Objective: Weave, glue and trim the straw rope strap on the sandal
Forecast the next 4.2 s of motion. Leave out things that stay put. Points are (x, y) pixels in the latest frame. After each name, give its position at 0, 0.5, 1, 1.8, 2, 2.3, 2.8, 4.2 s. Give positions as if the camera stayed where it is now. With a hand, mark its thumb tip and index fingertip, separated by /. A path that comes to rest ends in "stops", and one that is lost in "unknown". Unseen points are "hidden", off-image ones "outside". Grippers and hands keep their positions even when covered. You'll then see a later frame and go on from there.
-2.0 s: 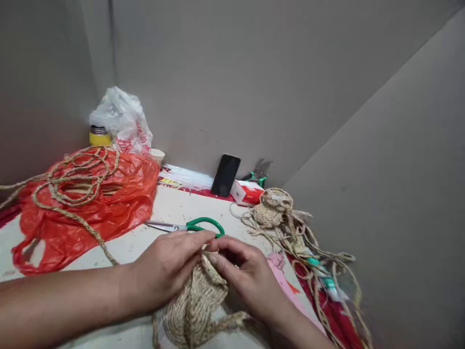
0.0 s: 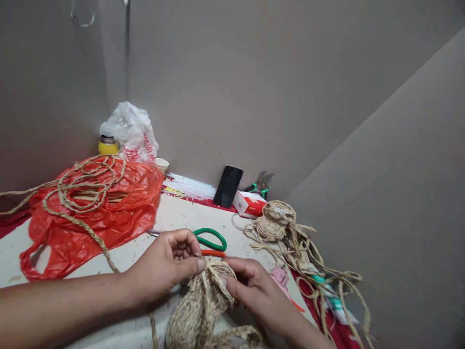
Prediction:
woven straw sandal: (199, 304) (207, 310) (202, 306) (196, 295) (198, 292) (200, 291) (203, 292) (195, 298)
braided straw rope strap: (236, 335) (245, 346) (240, 342) (231, 328) (208, 327) (198, 317) (201, 322) (226, 336)
left hand: (210, 261)/(198, 256) (214, 267)/(202, 264) (205, 252)/(197, 258) (207, 263)/(196, 248) (201, 266)/(200, 253) (202, 274)/(209, 265) (203, 280)/(211, 273) (205, 270)/(203, 245)
right hand: (218, 280)/(207, 281) (221, 280)/(214, 291) (219, 272)/(206, 275) (225, 259)/(222, 251) (221, 277)/(225, 267) (219, 276)/(221, 283) (221, 272)/(223, 286) (247, 258)/(241, 238)

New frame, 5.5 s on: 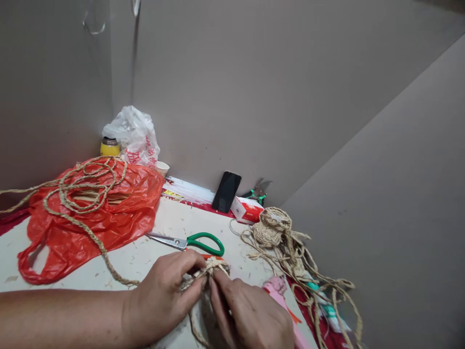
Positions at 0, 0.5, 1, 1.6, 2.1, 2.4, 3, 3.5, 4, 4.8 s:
woven straw sandal: (206, 273) (205, 277) (201, 288) (188, 280) (187, 276) stops
braided straw rope strap: (194, 325) (195, 329) (217, 324) (195, 295) (207, 277) (211, 273) (215, 271) (219, 270) (219, 267) (221, 272)
left hand: (201, 276)/(206, 276) (200, 280)/(206, 282) (201, 267)/(209, 261) (198, 251)/(196, 248) (200, 243)/(191, 241) (197, 242)/(191, 241) (195, 241)/(192, 240) (197, 242)/(190, 235) (195, 242)/(191, 236) (196, 245)/(193, 241)
right hand: (217, 289)/(215, 273) (219, 286)/(212, 277) (240, 281)/(244, 272) (200, 301)/(203, 305) (215, 286)/(210, 290) (213, 273)/(213, 280) (211, 269)/(212, 272) (215, 264)/(216, 268) (219, 266)/(219, 269) (216, 265)/(218, 275)

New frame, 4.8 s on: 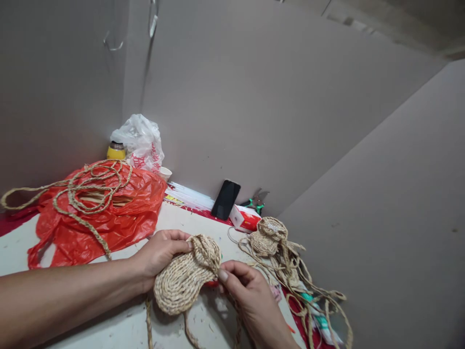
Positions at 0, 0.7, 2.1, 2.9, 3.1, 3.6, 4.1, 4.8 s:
woven straw sandal: (187, 275) (198, 278) (191, 302) (184, 313) (181, 318) (178, 321) (180, 315) (190, 305)
braided straw rope strap: (219, 275) (226, 269) outside outside outside outside outside outside
left hand: (197, 249)/(194, 245) (186, 223)/(178, 228) (192, 279)/(219, 256) (199, 286)/(210, 270) (197, 287)/(209, 277) (203, 291)/(208, 275) (194, 280)/(204, 264) (188, 267)/(201, 255)
right hand: (216, 268)/(216, 278) (224, 264)/(225, 272) (216, 279)/(219, 289) (205, 283)/(210, 292) (206, 285)/(209, 295) (205, 288)/(207, 300) (204, 280)/(208, 290) (210, 276)/(214, 285)

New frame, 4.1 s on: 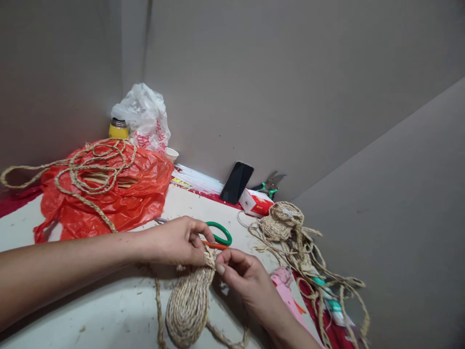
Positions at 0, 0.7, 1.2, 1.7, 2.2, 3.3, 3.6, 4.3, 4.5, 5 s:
woven straw sandal: (190, 297) (200, 288) (201, 296) (198, 301) (196, 303) (192, 305) (197, 307) (212, 308) (214, 312) (209, 313)
braided straw rope strap: (231, 342) (233, 339) (235, 337) (235, 335) (232, 335) (228, 334) (235, 337) (249, 330) (249, 329) (249, 333)
left hand: (205, 263)/(215, 247) (199, 251)/(212, 238) (204, 276)/(225, 258) (202, 270)/(221, 261) (204, 270)/(223, 267) (211, 273)/(218, 267) (213, 275)/(222, 268) (208, 259)/(220, 245) (204, 277)/(223, 260) (215, 285)/(223, 272)
right hand: (215, 264)/(218, 273) (222, 260)/(226, 268) (221, 268)/(226, 278) (223, 272)/(224, 281) (221, 275)/(223, 287) (222, 281)/(223, 290) (218, 272)/(220, 278) (230, 275)/(229, 276) (227, 276)/(227, 277) (228, 281)/(225, 279)

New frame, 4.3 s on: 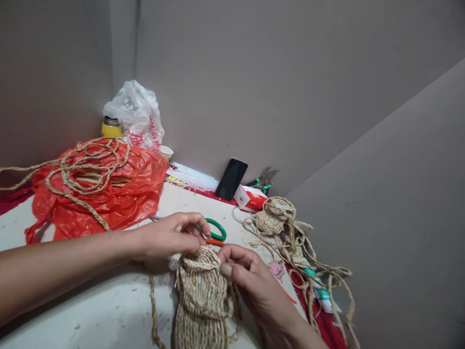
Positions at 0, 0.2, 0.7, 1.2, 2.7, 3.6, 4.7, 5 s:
woven straw sandal: (203, 301) (205, 304) (200, 306) (205, 309) (200, 293) (199, 290) (175, 273) (174, 259)
braided straw rope strap: (238, 320) (238, 319) (238, 322) (238, 322) (237, 281) (228, 305) (203, 286) (200, 274)
left hand: (199, 255)/(211, 241) (195, 272)/(214, 255) (206, 279)/(214, 266) (207, 286)/(219, 276) (210, 259)/(209, 247) (207, 259)/(204, 248) (191, 242)/(192, 229) (197, 218)/(195, 207)
right hand: (220, 269)/(221, 270) (218, 270)/(219, 271) (219, 275)/(216, 273) (225, 281)/(219, 276) (215, 266)/(214, 263) (216, 264)/(212, 261) (210, 293)/(209, 297) (206, 280)/(205, 294)

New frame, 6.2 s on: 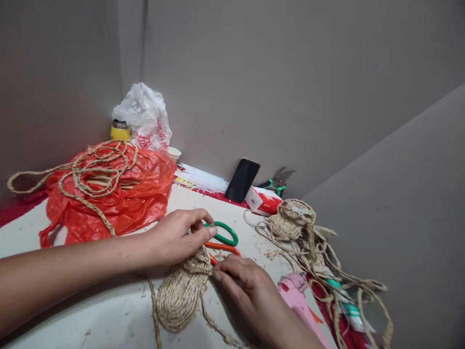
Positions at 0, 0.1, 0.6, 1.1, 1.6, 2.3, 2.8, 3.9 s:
woven straw sandal: (183, 288) (182, 290) (182, 291) (182, 287) (182, 289) (182, 285) (180, 302) (180, 292)
braided straw rope strap: (210, 272) (210, 273) (209, 271) (209, 320) (204, 312) (207, 317) (211, 322) outside
left hand: (216, 232)/(215, 233) (213, 244)/(217, 244) (196, 261)/(215, 257) (203, 245)/(214, 241) (188, 258)/(212, 244) (191, 246)/(207, 245) (210, 268)/(213, 272) (204, 260)/(221, 234)
right hand: (216, 271)/(215, 284) (216, 270)/(217, 285) (216, 267)/(219, 283) (215, 266)/(216, 281) (214, 267)/(216, 280) (213, 269)/(214, 282) (215, 269)/(212, 278) (229, 245)/(217, 235)

